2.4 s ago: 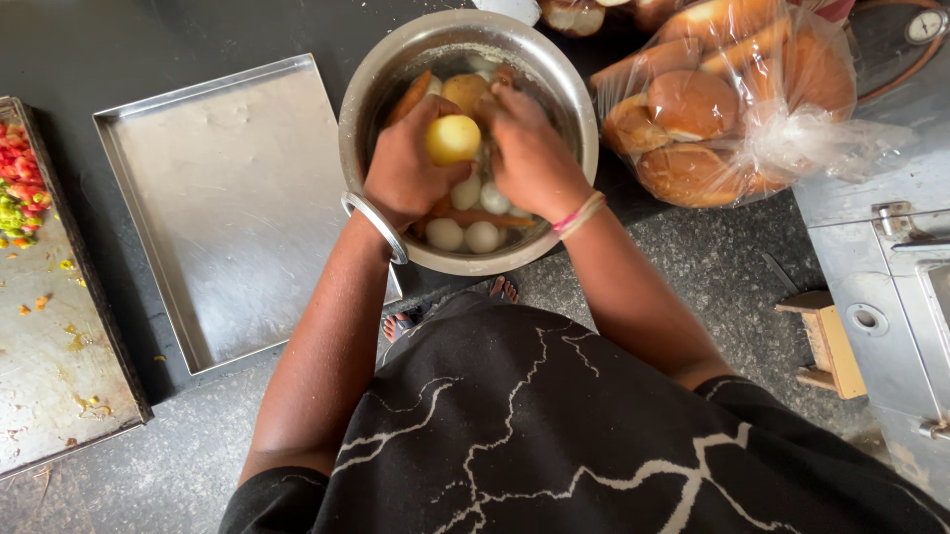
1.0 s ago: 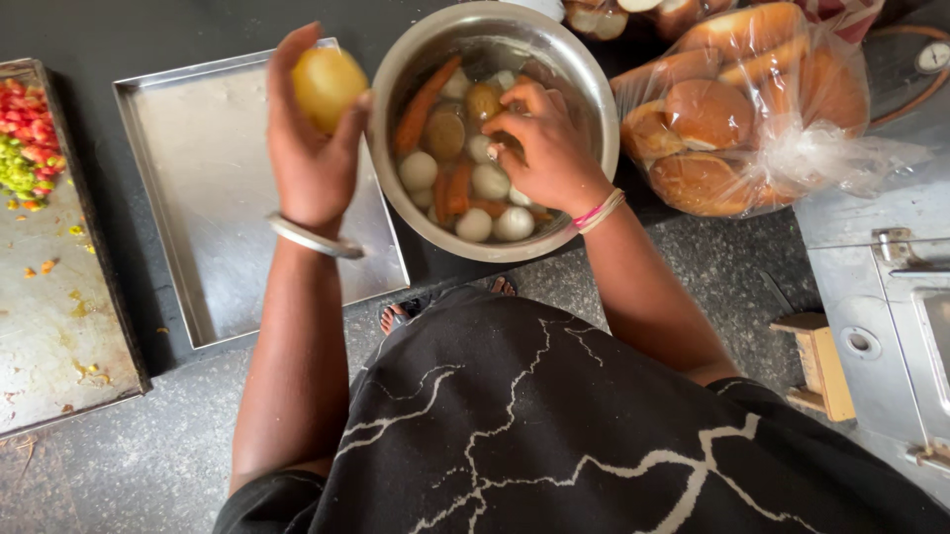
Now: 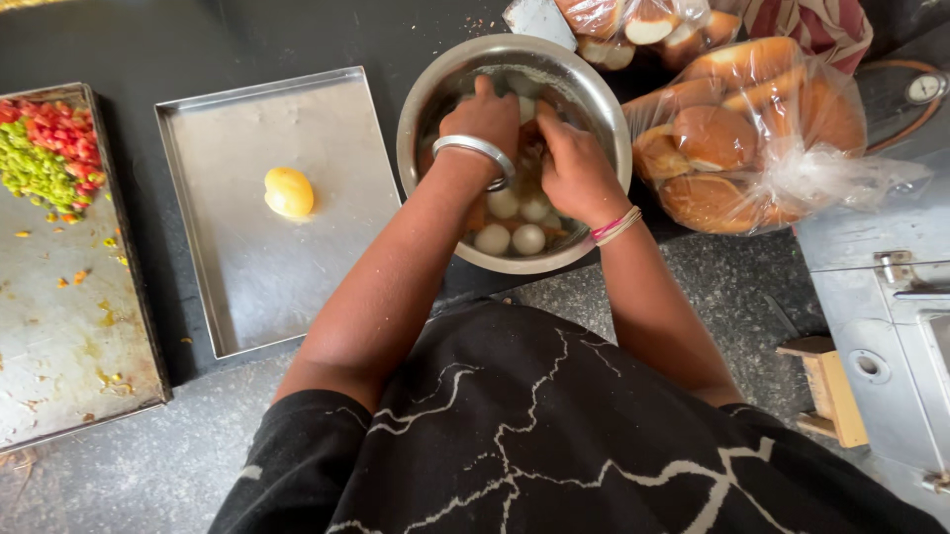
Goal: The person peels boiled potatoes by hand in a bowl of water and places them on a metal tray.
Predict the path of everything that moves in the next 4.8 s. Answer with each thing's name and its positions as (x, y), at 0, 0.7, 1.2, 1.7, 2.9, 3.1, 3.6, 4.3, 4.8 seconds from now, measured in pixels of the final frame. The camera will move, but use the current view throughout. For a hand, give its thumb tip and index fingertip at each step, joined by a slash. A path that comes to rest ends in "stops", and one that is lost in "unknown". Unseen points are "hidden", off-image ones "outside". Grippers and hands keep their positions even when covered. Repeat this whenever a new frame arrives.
boiled potato with brown patches: (516, 107) (529, 111) (535, 93) (538, 95) (531, 103) (537, 99) (536, 101) (528, 111) (533, 102)
left hand: (505, 128)/(505, 112) (525, 142)/(535, 82) (509, 114)/(503, 91) (512, 118)/(510, 105) (499, 105)/(497, 101) (487, 94)/(481, 87) (507, 90)/(506, 77) (509, 109)/(510, 94) (499, 100)/(505, 84)
right hand: (550, 150)/(530, 129) (521, 135)/(539, 78) (527, 128)/(540, 68) (524, 131)/(535, 62) (531, 115)/(523, 76) (545, 103)/(532, 70) (543, 111)/(525, 71) (512, 138)/(515, 84) (536, 126)/(527, 71)

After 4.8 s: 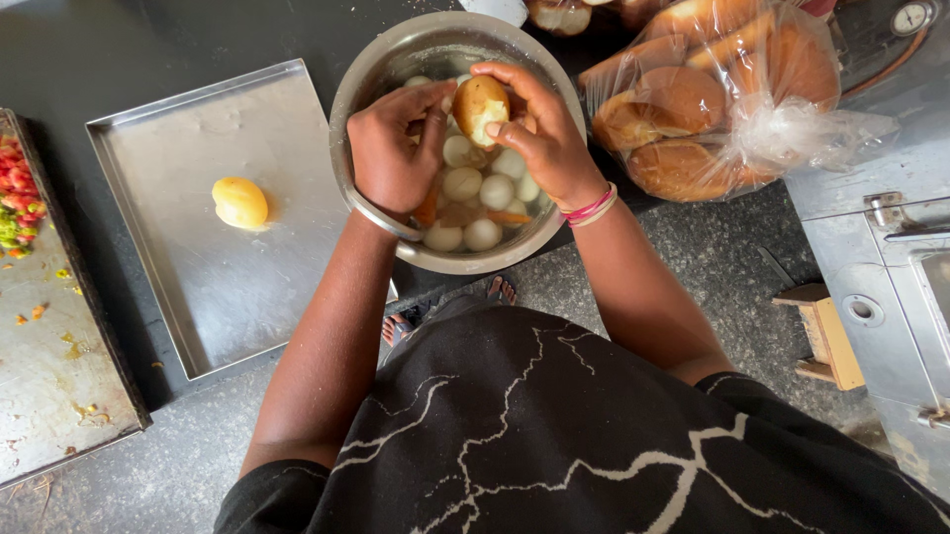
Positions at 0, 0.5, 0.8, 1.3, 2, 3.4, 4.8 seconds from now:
boiled potato with brown patches: (481, 110) (486, 121) (492, 119) (499, 97) (499, 118) (489, 120) (486, 122)
left hand: (448, 105)/(451, 88) (464, 119)/(459, 105) (449, 122)/(444, 112) (471, 112)/(456, 62) (446, 113)/(446, 96) (467, 123)/(458, 89) (445, 112)/(441, 97)
right hand: (491, 129)/(474, 70) (493, 139)/(472, 85) (507, 135)/(483, 75) (516, 120)/(497, 55) (532, 125)/(487, 76) (507, 133)/(469, 80) (470, 156)/(474, 84)

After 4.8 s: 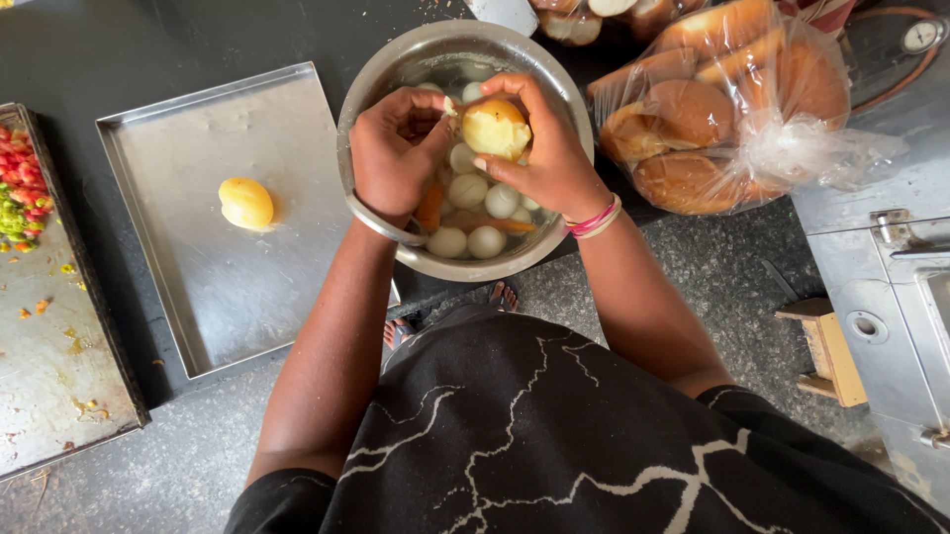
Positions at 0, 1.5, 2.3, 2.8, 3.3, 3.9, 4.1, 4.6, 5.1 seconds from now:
boiled potato with brown patches: (496, 129) (493, 107) (489, 113) (495, 111) (490, 112) (488, 117) (489, 125) stops
left hand: (455, 119)/(451, 105) (465, 118)/(467, 97) (457, 123)/(456, 108) (473, 115)/(466, 96) (461, 116)/(462, 104) (447, 117)/(452, 103) (457, 113)/(458, 94) (462, 127)/(465, 107) (466, 128)/(471, 111)
right hand: (479, 163)/(485, 91) (475, 149)/(490, 74) (480, 158)/(483, 77) (479, 143)/(491, 73) (480, 151)/(490, 74) (482, 155)/(494, 84) (483, 161)/(487, 90) (489, 168)/(486, 102) (482, 165)/(488, 101)

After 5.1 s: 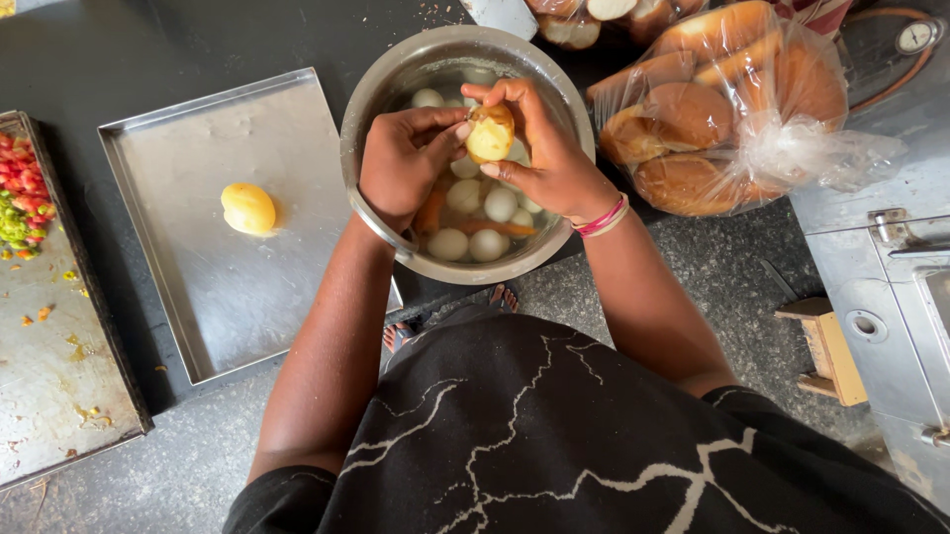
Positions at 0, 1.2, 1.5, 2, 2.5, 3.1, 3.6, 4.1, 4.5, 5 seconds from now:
boiled potato with brown patches: (488, 132) (483, 155) (483, 141) (484, 143) (465, 131) (470, 137) (454, 123) (461, 123) (460, 135) (437, 119)
left hand: (467, 130)/(472, 114) (445, 175)/(449, 173) (464, 154)/(445, 162) (452, 172)/(457, 136) (482, 162)/(469, 86) (481, 168)/(469, 96) (478, 150)/(442, 86) (475, 153)/(437, 66) (479, 160)/(467, 88) (473, 122)/(453, 102)
right hand: (483, 167)/(488, 104) (496, 186)/(492, 129) (485, 158)/(488, 119) (483, 167)/(480, 120) (488, 143)/(481, 99) (498, 129)/(494, 113) (494, 134)/(487, 116) (484, 147)/(480, 94) (498, 133)/(487, 116) (492, 142)/(470, 85)

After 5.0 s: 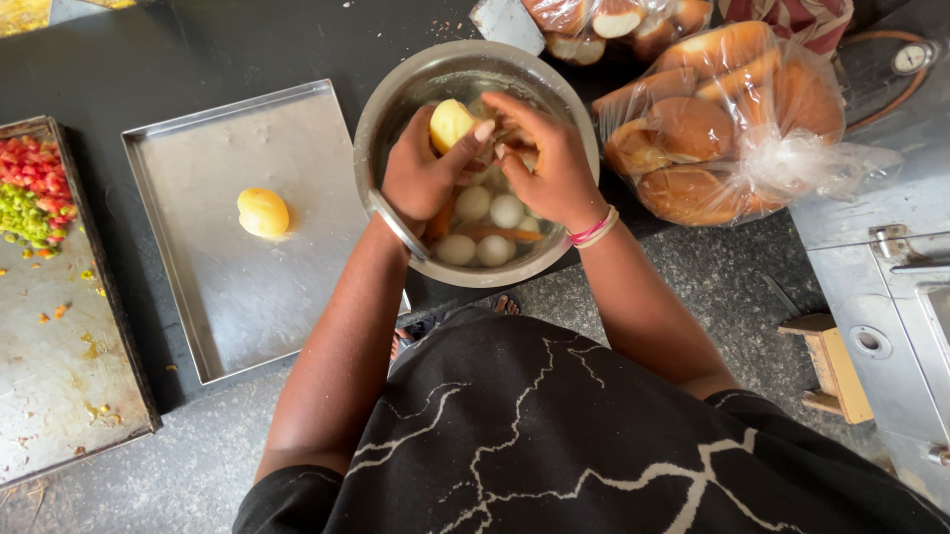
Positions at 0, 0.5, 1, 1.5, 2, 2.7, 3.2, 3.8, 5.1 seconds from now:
boiled potato with brown patches: (453, 128) (468, 121) (461, 134) (465, 141) (468, 140) (471, 147) (470, 140) (451, 143) (460, 153)
left hand: (487, 131)/(468, 112) (465, 111)/(474, 104) (465, 113)/(477, 112) (461, 113)/(479, 114) (462, 114)/(480, 117) (463, 116)/(482, 125) (458, 116)/(473, 112) (463, 114)/(462, 114) (453, 99)/(477, 126)
right hand: (505, 151)/(485, 96) (492, 152)/(489, 90) (493, 153)/(492, 123) (490, 160)/(480, 123) (490, 157)/(489, 130) (499, 145)/(494, 130) (504, 132)/(501, 124) (482, 167)/(491, 150) (478, 172)/(468, 129)

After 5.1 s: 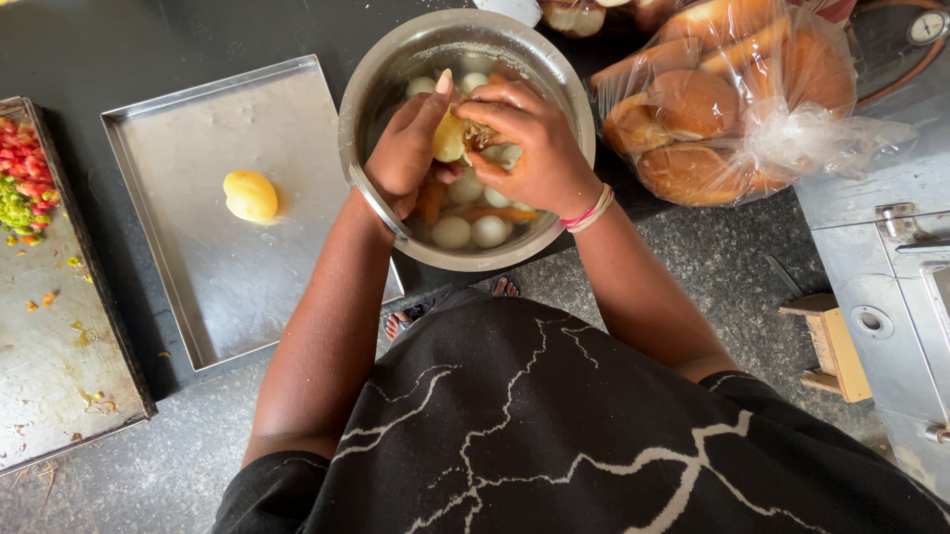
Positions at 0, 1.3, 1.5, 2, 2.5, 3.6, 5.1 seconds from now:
boiled potato with brown patches: (448, 135) (455, 146) (457, 143) (458, 146) (460, 147) (451, 128) (465, 155)
left hand: (440, 78)/(466, 107) (473, 182)/(468, 111) (473, 180)/(468, 109) (476, 179)/(471, 111) (475, 177)/(474, 106) (479, 157)/(456, 102) (461, 174)/(472, 135)
right hand: (468, 155)/(456, 110) (483, 136)/(469, 124) (479, 150)/(472, 122) (486, 137)/(473, 123) (488, 134)/(480, 121) (484, 121)/(485, 107) (510, 140)/(466, 109)

